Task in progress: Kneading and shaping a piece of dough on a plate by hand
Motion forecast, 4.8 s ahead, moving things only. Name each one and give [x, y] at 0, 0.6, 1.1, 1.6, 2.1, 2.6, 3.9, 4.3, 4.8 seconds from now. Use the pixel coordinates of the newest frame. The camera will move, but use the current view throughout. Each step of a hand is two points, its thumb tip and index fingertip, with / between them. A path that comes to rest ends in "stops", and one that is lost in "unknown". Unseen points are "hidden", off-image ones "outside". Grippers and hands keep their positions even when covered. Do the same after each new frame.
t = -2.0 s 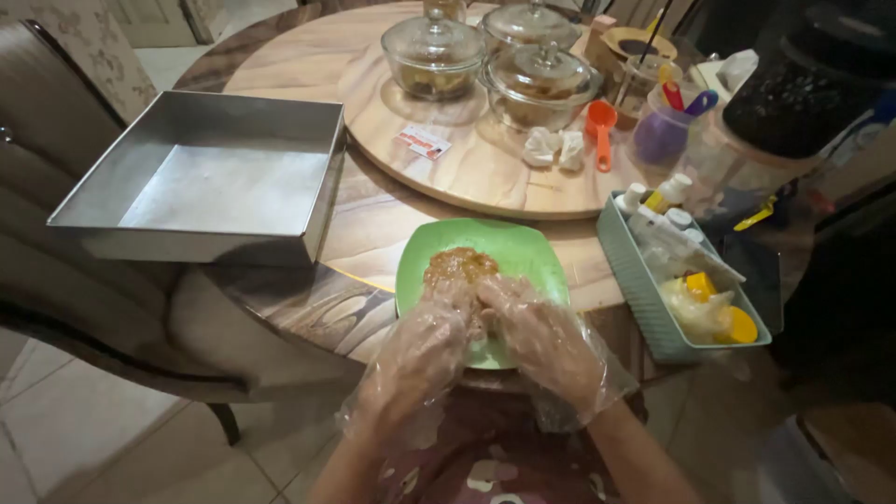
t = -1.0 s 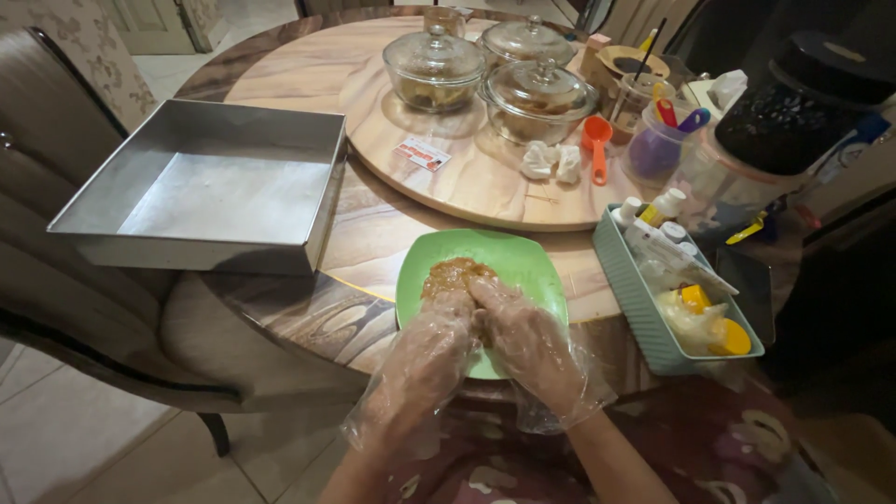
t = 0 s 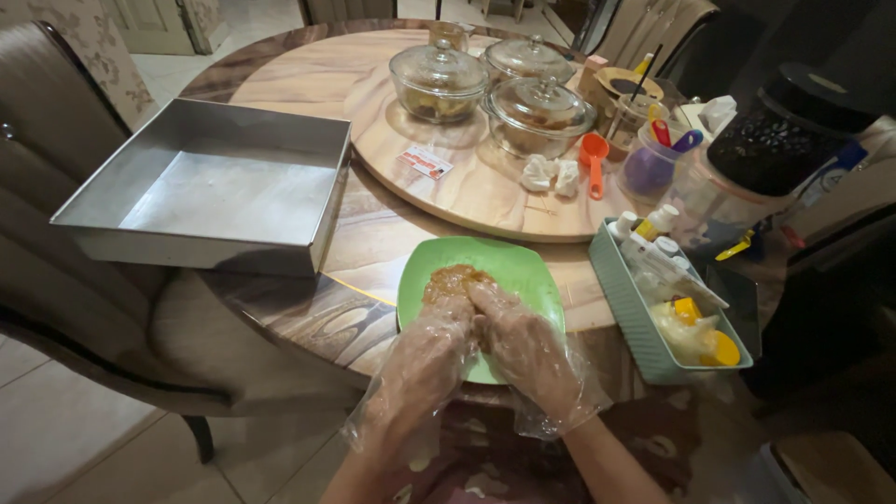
brown dough: [458, 294] [455, 290] [457, 293] [455, 290] [453, 292] [454, 292] [459, 300] [460, 302] [466, 311]
right hand: [469, 316]/[465, 284] [479, 313]/[466, 279] [472, 314]/[462, 281] [473, 317]/[466, 289] [464, 328]/[455, 284] [459, 325]/[448, 281] [450, 283]/[475, 273] [461, 275]/[470, 272] [481, 281]/[479, 276]

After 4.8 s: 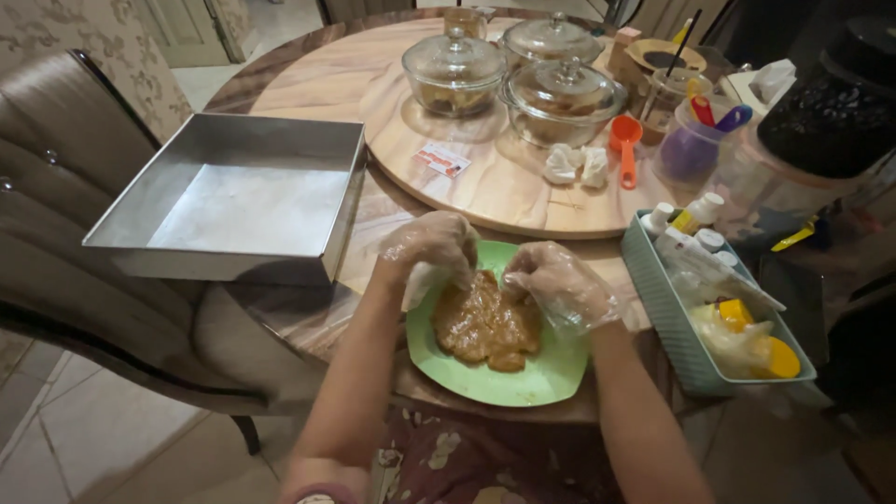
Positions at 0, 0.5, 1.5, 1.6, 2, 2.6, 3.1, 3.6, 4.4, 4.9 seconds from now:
left hand: [477, 276]/[479, 267] [504, 291]/[498, 279] [480, 295]/[488, 288] [484, 293]/[490, 286] [503, 311]/[508, 297] [485, 324]/[509, 299] [492, 320]/[508, 304] [505, 289]/[506, 292] [504, 281]/[499, 290] [494, 279]/[501, 281]
right hand: [501, 291]/[500, 284] [501, 292]/[500, 270] [509, 275]/[507, 279] [519, 287]/[521, 289] [516, 329]/[522, 319] [511, 351]/[523, 325] [500, 359]/[511, 332] [507, 300]/[508, 292] [514, 296]/[518, 284] [510, 286]/[507, 280]

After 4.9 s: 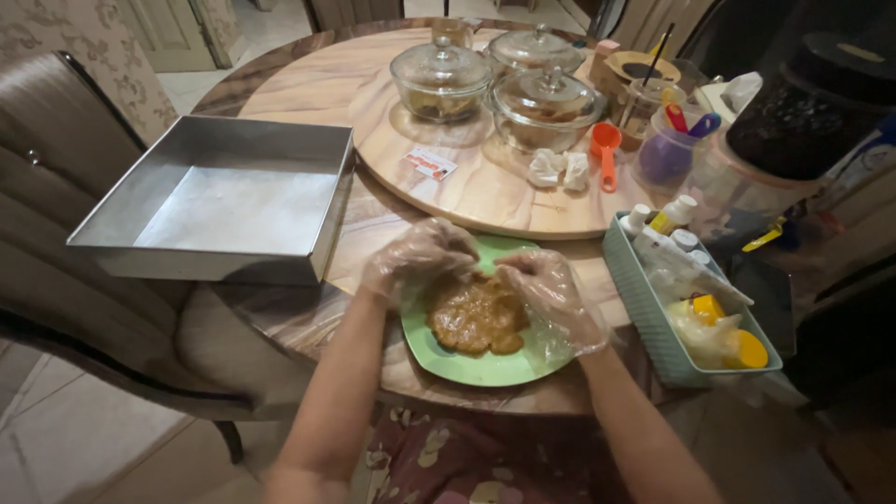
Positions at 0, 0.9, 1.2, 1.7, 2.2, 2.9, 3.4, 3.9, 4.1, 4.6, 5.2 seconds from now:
left hand: [481, 269]/[488, 271] [460, 277]/[479, 256] [461, 279]/[483, 253] [485, 276]/[488, 281] [495, 282]/[497, 284] [443, 241]/[446, 248] [464, 284]/[477, 280] [463, 293]/[475, 284] [465, 290]/[478, 282] [459, 302]/[466, 291] [442, 295]/[453, 267]
right hand: [497, 277]/[494, 271] [471, 279]/[472, 269] [480, 272]/[479, 272] [494, 287]/[489, 280] [506, 287]/[504, 283] [502, 345]/[518, 332] [477, 355]/[461, 341] [467, 335]/[477, 322] [468, 326]/[475, 324] [475, 320]/[484, 312] [458, 330]/[456, 316]

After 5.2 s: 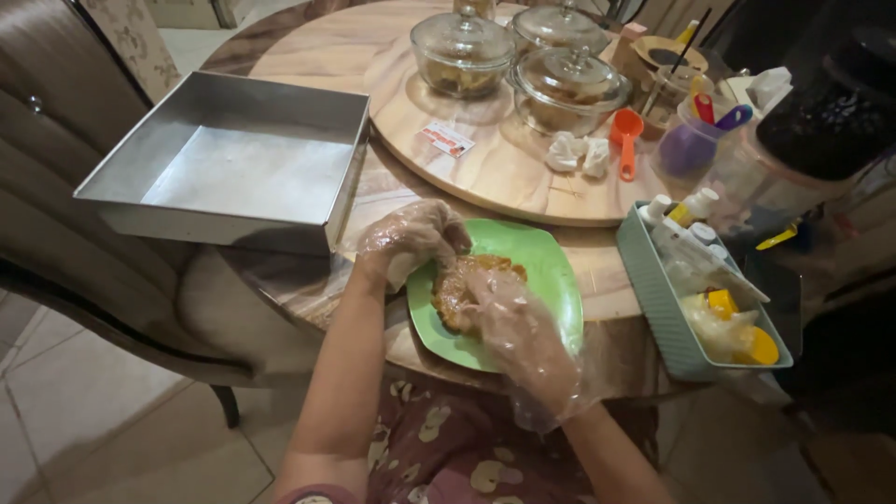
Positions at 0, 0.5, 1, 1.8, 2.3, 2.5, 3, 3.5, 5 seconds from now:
brown dough: [473, 293] [474, 296] [483, 300] [481, 301] [485, 303] [484, 304] [489, 310] [486, 306] [479, 301]
left hand: [455, 277]/[466, 250] [456, 268]/[464, 247] [469, 271]/[475, 255] [481, 267]/[483, 256] [494, 296]/[506, 278] [485, 296]/[508, 275] [500, 301]/[499, 281] [501, 281]/[510, 267] [498, 295]/[513, 280]
right hand: [470, 312]/[468, 298] [481, 296]/[479, 287] [528, 269]/[517, 272] [510, 284]/[497, 281] [527, 326]/[520, 300] [521, 332]/[518, 298] [538, 281]/[522, 278] [544, 291]/[532, 285] [533, 324]/[510, 318]

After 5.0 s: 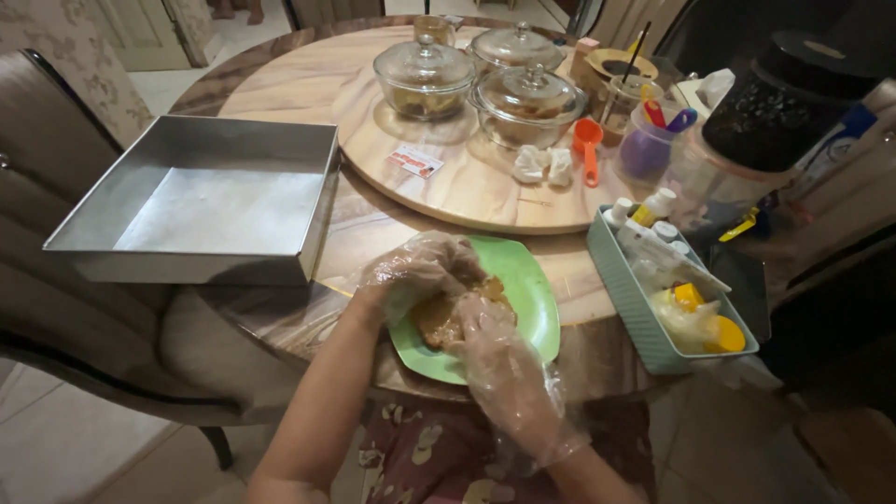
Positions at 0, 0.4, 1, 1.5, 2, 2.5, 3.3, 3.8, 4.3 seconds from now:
left hand: [475, 305]/[489, 288] [478, 301]/[482, 292] [482, 311]/[484, 292] [503, 291]/[498, 272] [465, 303]/[485, 283] [468, 310]/[484, 288] [459, 307]/[483, 280] [453, 317]/[477, 270] [456, 352]/[458, 306]
right hand: [509, 329]/[487, 325] [459, 321]/[459, 330] [495, 319]/[491, 303] [537, 314]/[524, 302] [509, 327]/[492, 315] [471, 326]/[475, 298] [463, 376]/[455, 331] [505, 367]/[477, 349] [504, 368]/[473, 351]

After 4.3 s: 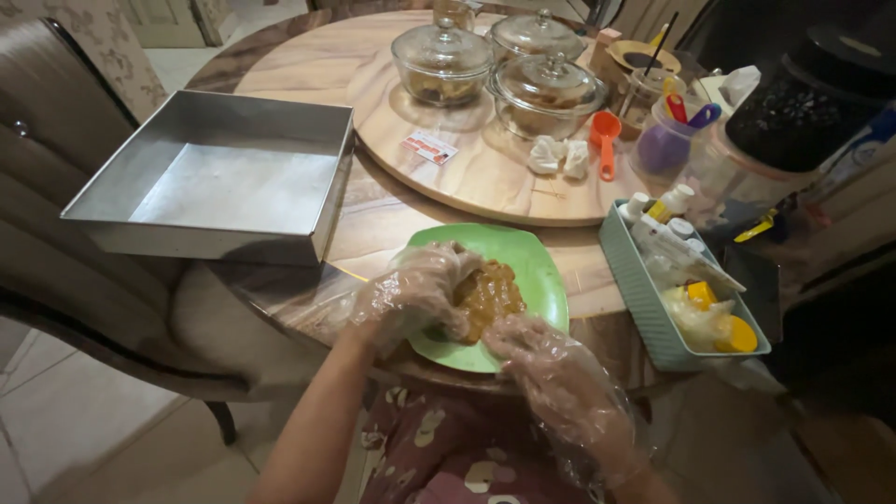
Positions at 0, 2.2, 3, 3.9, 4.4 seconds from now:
brown dough: [482, 300] [469, 311] [478, 310] [463, 311] [462, 310]
left hand: [465, 340]/[469, 294] [445, 328]/[468, 311] [491, 272]/[490, 283] [463, 280]/[457, 272] [463, 284]/[462, 268]
right hand: [512, 358]/[482, 340] [491, 330]/[469, 309] [497, 321]/[491, 292] [464, 302]/[479, 255] [473, 281]/[484, 224]

